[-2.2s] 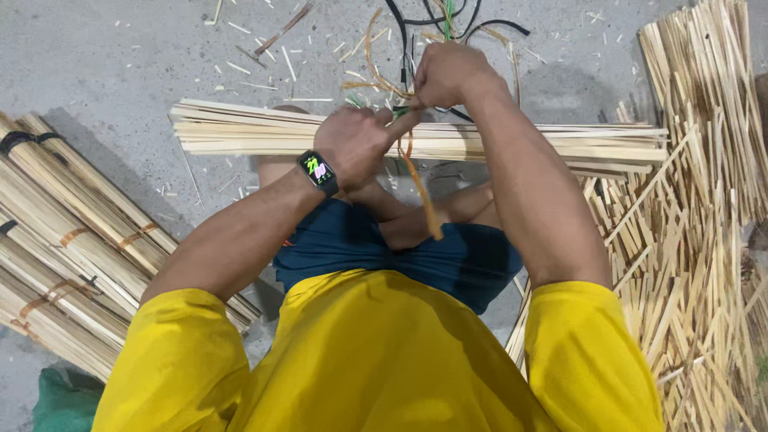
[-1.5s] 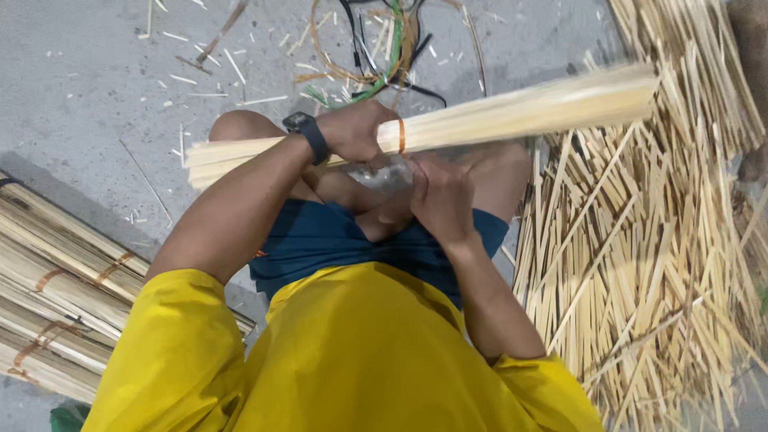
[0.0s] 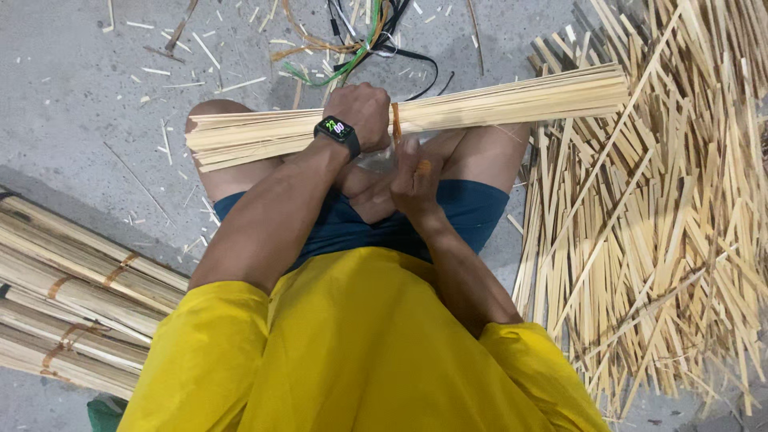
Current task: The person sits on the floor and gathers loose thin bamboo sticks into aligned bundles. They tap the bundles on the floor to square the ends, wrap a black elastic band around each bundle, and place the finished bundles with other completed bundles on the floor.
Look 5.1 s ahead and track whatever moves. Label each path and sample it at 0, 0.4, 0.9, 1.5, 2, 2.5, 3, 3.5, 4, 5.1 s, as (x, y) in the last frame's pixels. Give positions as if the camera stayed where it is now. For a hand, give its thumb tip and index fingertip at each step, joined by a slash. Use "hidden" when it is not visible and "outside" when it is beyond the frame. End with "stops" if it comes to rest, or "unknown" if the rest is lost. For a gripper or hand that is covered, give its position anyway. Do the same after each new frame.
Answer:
tied bundle of bamboo sticks: (410, 116) (412, 141) (416, 145) (411, 137) (412, 133) (410, 133) (397, 143) (418, 140) (417, 130) (419, 131)
orange tie strip: (396, 126) (392, 146) (395, 149) (397, 152) (396, 147) (389, 139) (367, 147) (396, 147) (428, 146) (400, 145)
left hand: (378, 130)/(372, 116) (386, 163)/(371, 150) (395, 163)/(402, 147) (390, 146)/(397, 138) (382, 145)/(391, 138) (377, 105)/(377, 101) (346, 79)/(350, 85) (387, 184)/(400, 176) (389, 140)/(406, 132) (392, 137)/(399, 130)
right hand: (407, 141)/(398, 162) (398, 165)/(398, 170) (399, 150)/(391, 169) (396, 171)/(401, 175) (407, 144)/(402, 150) (401, 172)/(403, 167) (369, 164)/(373, 173) (353, 174)/(361, 150) (406, 146)/(402, 149) (415, 137)/(414, 124)

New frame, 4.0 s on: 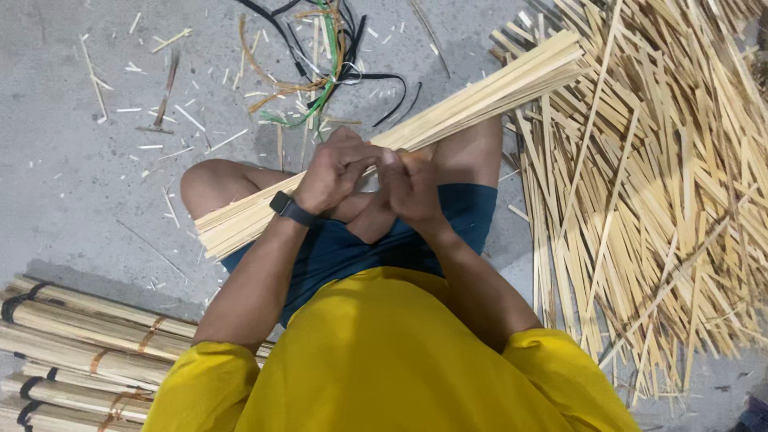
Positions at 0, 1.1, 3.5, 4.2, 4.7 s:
tied bundle of bamboo sticks: (394, 142) (396, 142) (356, 44) outside outside
orange tie strip: (408, 155) (381, 160) hidden hidden hidden
left hand: (369, 158)/(384, 146) (372, 154)/(376, 146) (392, 82)/(375, 29) outside outside
right hand: (386, 160)/(384, 163) (394, 149)/(390, 137) outside outside outside

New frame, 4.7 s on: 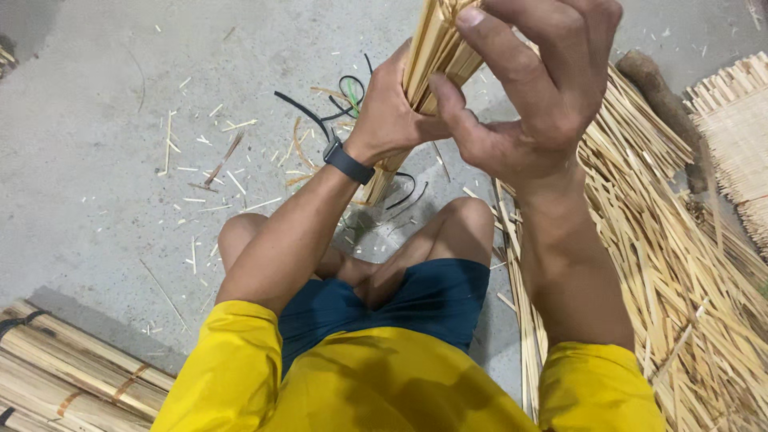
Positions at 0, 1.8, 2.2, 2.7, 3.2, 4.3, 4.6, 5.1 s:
tied bundle of bamboo sticks: (414, 102) hidden (262, 176) (243, 252) (239, 265) (253, 268) (252, 251) (257, 264)
orange tie strip: hidden hidden hidden (207, 280) (209, 287) (217, 278) (218, 275) (228, 279)
black elastic band: (409, 179) (409, 179) (397, 172) (464, 78) (347, 188) (357, 217) (347, 198) (348, 188)

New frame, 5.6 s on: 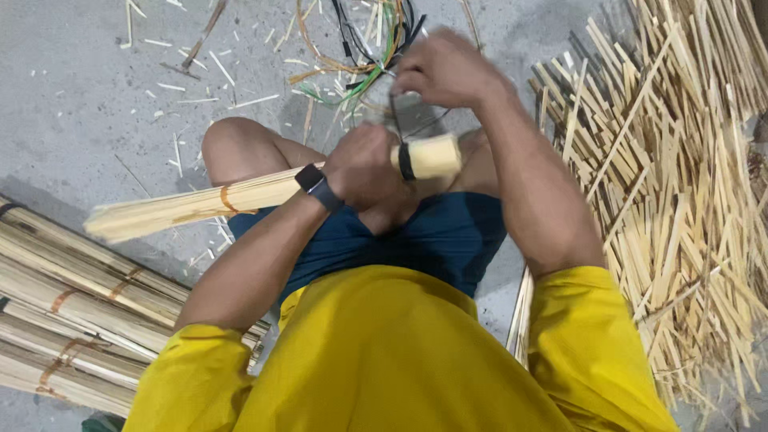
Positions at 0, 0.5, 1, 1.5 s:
tied bundle of bamboo sticks: (274, 190) (262, 164) (276, 135) (281, 168)
orange tie strip: (227, 199) (226, 184) (231, 184) (235, 184)
black elastic band: (404, 158) (396, 98) (374, 81) (412, 112)
left hand: (406, 175)/(391, 153) (401, 110)/(389, 70) (382, 74)/(370, 35) (423, 140)/(406, 100)
right hand: (400, 95)/(404, 91) (431, 144)/(433, 138) (467, 174)/(468, 176) (431, 140)/(442, 143)

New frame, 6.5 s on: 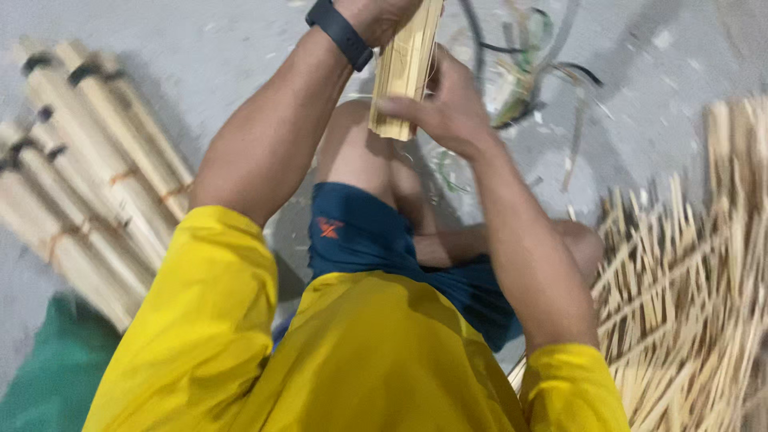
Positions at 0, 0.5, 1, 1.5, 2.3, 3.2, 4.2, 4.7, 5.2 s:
tied bundle of bamboo sticks: (410, 48) (110, 116) (112, 202) (210, 187) hidden hidden hidden hidden hidden
orange tie strip: hidden (125, 138) (114, 206) hidden hidden hidden hidden hidden hidden
bunch of loose bamboo sticks: hidden hidden hidden hidden (525, 362) (502, 369) (489, 352) (519, 359) (580, 325)
left hand: (445, 5)/(436, 4) (182, 197)/(147, 194) (193, 240)/(156, 253) (310, 119)/(292, 76) (503, 375)/(499, 344) (496, 351)/(490, 353) (512, 366)/(484, 348) (535, 368)/(531, 363) (591, 323)/(597, 323)
right hand: (384, 107)/(397, 59) (440, 161)/(439, 163) (448, 175)/(443, 181) (615, 252)/(622, 251) (521, 408)/(571, 426) outside (472, 369)/(479, 362) (498, 373)/(526, 369) (515, 386)/(588, 405)

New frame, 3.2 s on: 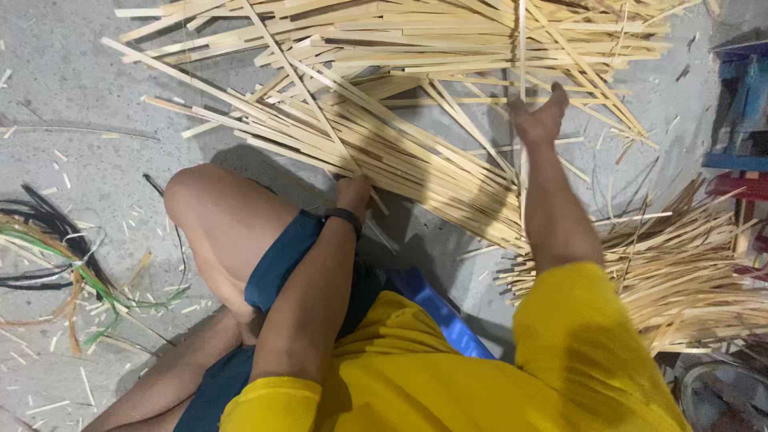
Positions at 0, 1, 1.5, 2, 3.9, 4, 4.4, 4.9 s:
bunch of loose bamboo sticks: (390, 162) (370, 177) (359, 170) (235, 191) hidden outside outside outside
left hand: (370, 167)/(370, 177) (381, 156)/(373, 172) (367, 151)/(368, 145) (223, 178)/(225, 165) unknown
right hand: (519, 83)/(549, 71) (390, 200)/(388, 181) (377, 197)/(374, 155) (350, 250)/(369, 150) unknown

